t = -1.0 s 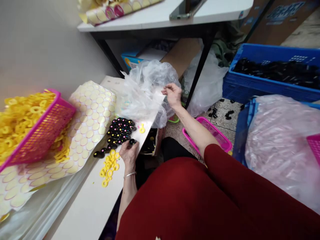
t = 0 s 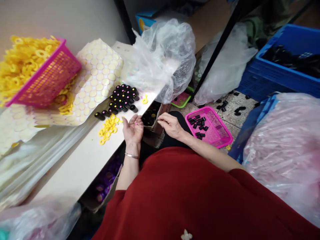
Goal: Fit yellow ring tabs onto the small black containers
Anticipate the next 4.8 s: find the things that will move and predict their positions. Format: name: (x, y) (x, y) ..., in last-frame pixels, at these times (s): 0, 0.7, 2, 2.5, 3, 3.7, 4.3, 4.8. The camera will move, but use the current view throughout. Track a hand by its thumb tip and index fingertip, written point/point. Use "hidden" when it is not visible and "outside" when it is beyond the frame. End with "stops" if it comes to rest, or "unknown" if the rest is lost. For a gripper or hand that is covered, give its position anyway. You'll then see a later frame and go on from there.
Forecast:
small black container: (134, 109) (134, 109) hidden (132, 109) (147, 113) (147, 116) hidden hidden
right hand: (159, 122)/(157, 123) (140, 131)/(139, 131) (139, 110)/(138, 111) (132, 111)/(132, 106) (157, 115)/(154, 109) (147, 117)/(144, 114) unknown

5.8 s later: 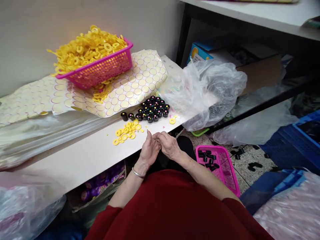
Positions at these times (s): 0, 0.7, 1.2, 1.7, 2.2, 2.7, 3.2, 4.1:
small black container: (124, 116) (124, 117) (131, 123) (158, 132) (156, 131) (157, 130) stops
tiny green bead: (168, 141) (167, 140) (166, 141) (158, 130) hidden hidden hidden hidden
left hand: (148, 129)/(161, 135) (125, 120)/(123, 118) (134, 124)/(130, 119) (160, 134)/(160, 129) (159, 134)/(158, 128) (160, 132)/(157, 126) stops
right hand: (160, 140)/(156, 140) (169, 139)/(168, 141) (168, 142)/(167, 146) (160, 128)/(158, 130) (159, 129)/(155, 130) (174, 121)/(171, 120) (166, 125)/(166, 127) (165, 127)/(164, 127)

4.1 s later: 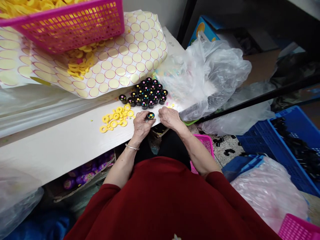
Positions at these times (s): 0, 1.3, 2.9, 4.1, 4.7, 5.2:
small black container: (150, 116) (151, 116) (151, 116) (150, 117) (158, 123) (177, 137)
yellow ring tab: hidden hidden (152, 115) (151, 115) (160, 121) (178, 136)
right hand: (160, 115)/(159, 115) (162, 112)/(159, 113) (151, 116)/(153, 115) (150, 107)/(150, 113) (173, 122)/(164, 118) (179, 139)/(175, 127)

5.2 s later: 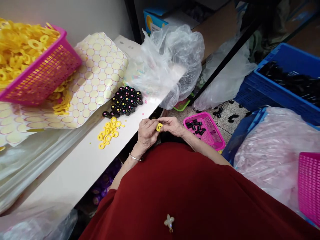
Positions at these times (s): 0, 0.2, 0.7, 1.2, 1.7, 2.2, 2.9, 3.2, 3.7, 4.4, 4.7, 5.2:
small black container: (159, 129) (162, 128) (162, 132) (157, 129) (153, 126) hidden hidden hidden hidden hidden hidden hidden
yellow ring tab: (159, 127) (162, 127) (162, 131) (158, 128) (152, 124) hidden hidden hidden hidden hidden hidden hidden
small black container: (127, 113) (127, 113) (127, 113) (127, 113) (123, 113) (124, 114) (134, 119) stops
yellow ring tab: hidden hidden hidden hidden hidden hidden (117, 125) (117, 125) (118, 122) (120, 122) (132, 125) (137, 116)
left hand: (160, 128)/(160, 123) (163, 128)/(163, 124) (164, 132)/(163, 130) (158, 130)/(158, 128) (126, 114)/(124, 115) (128, 114)/(127, 116) (136, 121)/(132, 118) (124, 128)/(124, 129) (124, 126)/(126, 128) (121, 129)/(124, 133) (132, 135)/(134, 135) (127, 121)/(128, 119)
right hand: (159, 129)/(155, 121) (161, 129)/(157, 122) (160, 134)/(154, 128) (153, 132)/(149, 128) (149, 127)/(152, 121) (149, 114)/(147, 113) (146, 109)/(144, 107) (148, 115)/(146, 113) (145, 120)/(143, 119) (139, 129)/(139, 130) (128, 131)/(129, 122) (134, 120)/(133, 114)

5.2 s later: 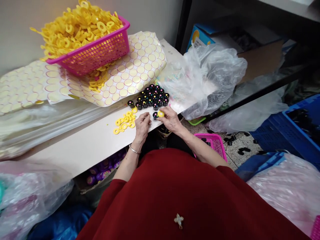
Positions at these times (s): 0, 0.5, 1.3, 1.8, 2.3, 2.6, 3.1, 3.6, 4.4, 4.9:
small black container: (155, 116) (155, 116) (155, 118) (156, 117) (156, 118) (156, 115) (156, 115) (157, 119) (176, 135) (176, 134)
yellow ring tab: (161, 114) (157, 115) (157, 117) (158, 117) (157, 117) (158, 115) (158, 117) (159, 117) (179, 134) (178, 133)
right hand: (157, 117)/(157, 111) (155, 117)/(153, 116) (155, 110)/(154, 114) (154, 109)/(154, 114) (155, 110)/(156, 114) (152, 117)/(157, 113) (154, 118)/(158, 113) (157, 119)/(161, 116) (171, 139)/(169, 129) (183, 129)/(175, 131)

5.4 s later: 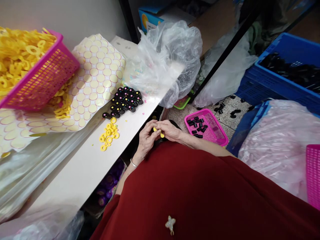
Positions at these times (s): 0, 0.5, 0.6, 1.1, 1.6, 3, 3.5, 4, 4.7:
small black container: (155, 131) (154, 129) (155, 130) (156, 129) (165, 134) (163, 135) (163, 135) (159, 132) (164, 133)
yellow ring tab: (157, 130) (154, 128) (156, 129) (157, 128) (165, 133) (164, 134) (164, 134) (161, 130) (165, 132)
left hand: (159, 130)/(159, 125) (156, 131)/(154, 123) (158, 132)/(155, 124) (161, 133)/(157, 123) (167, 135)/(167, 128) (168, 137)/(168, 132) (167, 136)/(166, 131) (164, 134)/(163, 128) (170, 136)/(170, 130)
right hand: (153, 124)/(154, 129) (160, 135)/(151, 128) (160, 131)/(151, 129) (164, 131)/(153, 126) (162, 129)/(159, 130) (161, 135)/(159, 133) (163, 131)/(159, 131) (159, 136)/(156, 130) (165, 138)/(160, 130)

